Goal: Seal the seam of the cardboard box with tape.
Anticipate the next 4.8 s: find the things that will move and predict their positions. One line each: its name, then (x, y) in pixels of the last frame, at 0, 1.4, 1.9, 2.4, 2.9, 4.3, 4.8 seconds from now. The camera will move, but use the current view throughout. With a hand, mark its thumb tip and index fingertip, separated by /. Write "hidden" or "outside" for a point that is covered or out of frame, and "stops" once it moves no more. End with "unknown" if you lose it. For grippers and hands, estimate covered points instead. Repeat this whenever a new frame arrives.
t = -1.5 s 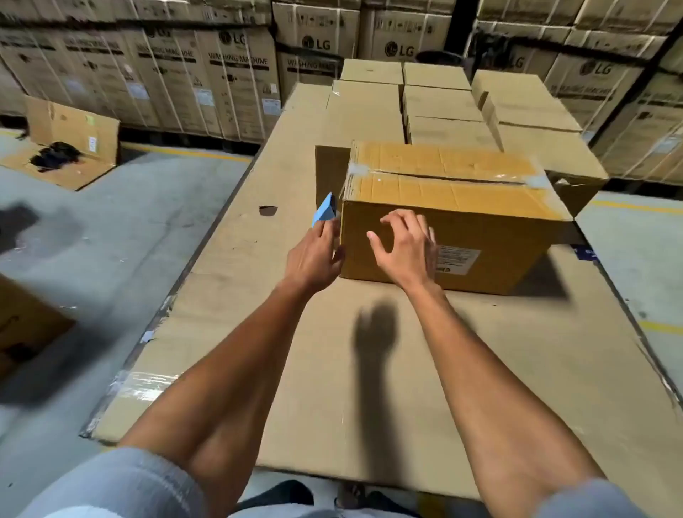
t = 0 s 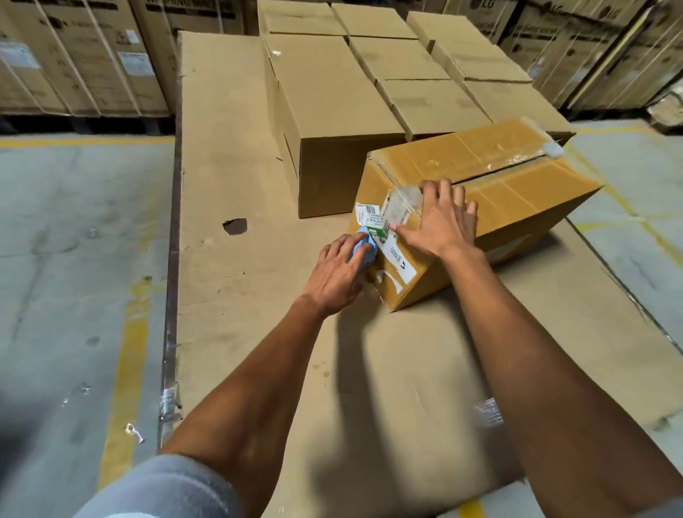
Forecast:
left hand: (358, 291)/(365, 248) (352, 281)/(368, 244) (363, 277)/(374, 242) (368, 277)/(377, 240) (372, 273)/(378, 240) (368, 272)/(369, 243) (356, 262)/(363, 228)
right hand: (390, 226)/(424, 186) (390, 214)/(424, 187) (388, 216)/(424, 186) (387, 217)/(423, 187) (387, 244)/(420, 189) (385, 239)/(420, 187) (382, 231)/(392, 172)

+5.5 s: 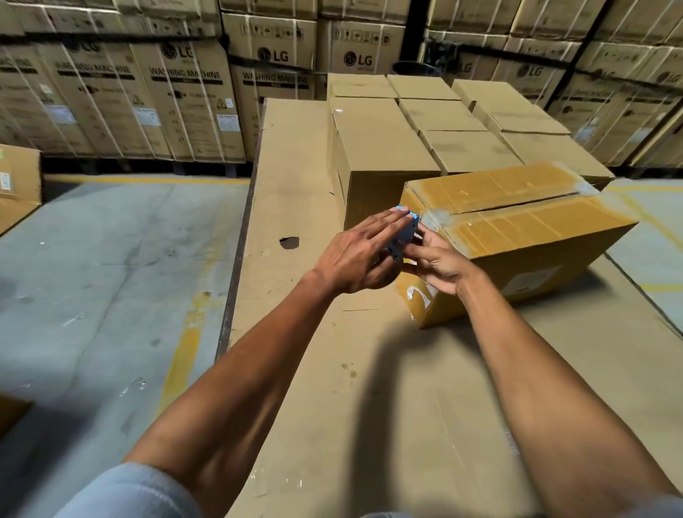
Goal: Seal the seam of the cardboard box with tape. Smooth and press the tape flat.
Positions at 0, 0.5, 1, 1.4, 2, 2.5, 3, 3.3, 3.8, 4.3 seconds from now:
blue tape cutter with tape roll: (400, 235) (407, 232) (399, 248) (395, 266) (375, 262) (361, 281) (345, 295) stops
left hand: (394, 252)/(405, 212) (415, 286)/(419, 228) (398, 289)/(397, 240) (392, 295)/(396, 248) (372, 280)/(374, 243) (344, 302)/(355, 269) (325, 304)/(341, 280) (339, 298)/(345, 275) (336, 309)/(340, 273) (339, 309)/(340, 270)
right hand: (397, 250)/(395, 219) (409, 238)/(403, 231) (417, 235)/(408, 238) (412, 253)/(412, 248) (381, 249)/(379, 245) (359, 266)/(363, 272) (348, 284)/(351, 292) (352, 285)/(358, 296) (361, 298)/(362, 297) (373, 281)/(364, 286)

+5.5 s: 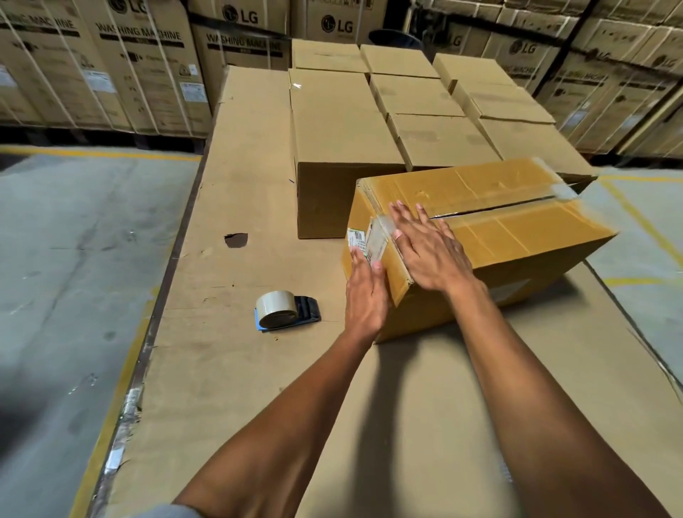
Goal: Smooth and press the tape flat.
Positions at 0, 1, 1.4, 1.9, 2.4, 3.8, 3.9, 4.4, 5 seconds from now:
left hand: (378, 260)/(357, 247) (371, 263)/(358, 255) (381, 216)/(353, 233) (370, 220)/(362, 231) (385, 226)/(368, 209) (391, 241)/(368, 221) (391, 241)/(373, 218) (394, 243)/(371, 238) (397, 261)/(377, 241)
right hand: (398, 231)/(395, 203) (395, 233)/(393, 207) (389, 212)/(420, 194) (391, 212)/(421, 193) (393, 212)/(419, 193) (395, 239)/(386, 210) (395, 238)/(385, 213) (408, 233)/(410, 215) (408, 247)/(402, 230)

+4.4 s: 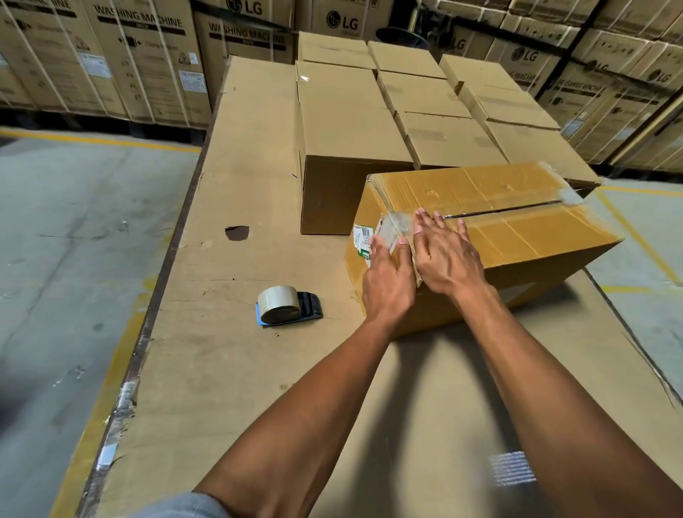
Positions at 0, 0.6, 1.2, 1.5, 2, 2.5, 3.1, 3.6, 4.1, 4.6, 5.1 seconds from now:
left hand: (405, 240)/(378, 236) (407, 259)/(385, 238) (407, 251)/(385, 228) (404, 255)/(381, 236) (405, 250)/(380, 220) (407, 251)/(378, 229) (403, 249)/(387, 216) (405, 247)/(375, 240) (406, 252)/(386, 233) (399, 229)/(389, 212) (387, 254)/(377, 240)
right hand: (419, 231)/(420, 213) (420, 246)/(412, 228) (415, 245)/(408, 203) (413, 245)/(414, 214) (408, 243)/(395, 203) (409, 243)/(409, 209) (407, 243)/(396, 209) (416, 242)/(417, 214) (425, 239)/(417, 227) (410, 244)/(402, 206) (413, 244)/(416, 213)

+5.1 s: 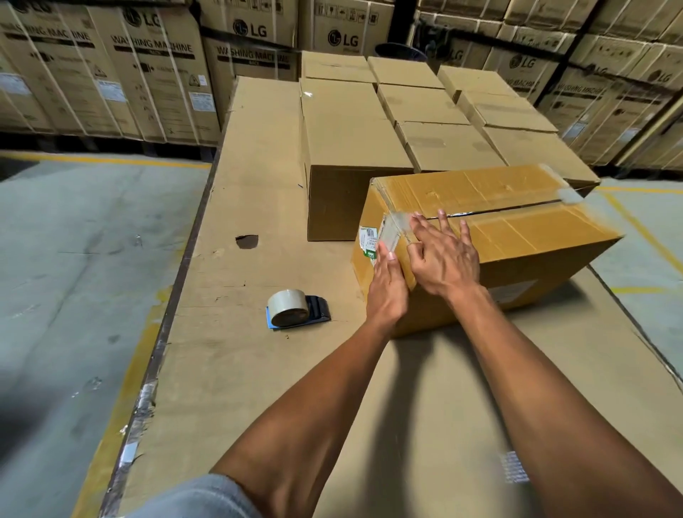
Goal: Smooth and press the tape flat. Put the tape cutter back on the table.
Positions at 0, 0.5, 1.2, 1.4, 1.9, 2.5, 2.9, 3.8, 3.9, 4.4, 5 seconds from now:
yellow-brown cardboard box with labels: (481, 245) (483, 244) (451, 236) stops
blue tape cutter with tape roll: (297, 310) (297, 310) (312, 306) (305, 307) stops
left hand: (391, 254)/(381, 242) (393, 262)/(387, 256) (318, 314)/(305, 283) (305, 322)/(291, 282) (298, 328)/(293, 283) (299, 307)/(304, 287) (282, 317)/(292, 287) (300, 308)/(303, 289) (302, 310)/(304, 290) (300, 309)/(299, 292) (286, 303)/(287, 285)
right hand: (414, 243)/(417, 215) (418, 244)/(419, 223) (342, 306)/(339, 292) (330, 309)/(334, 302) (325, 301)/(327, 304) (335, 304)/(330, 303) (337, 305)/(334, 303) (320, 300)/(324, 306) (322, 300)/(325, 306) (327, 300)/(327, 305) (332, 307)/(330, 307)

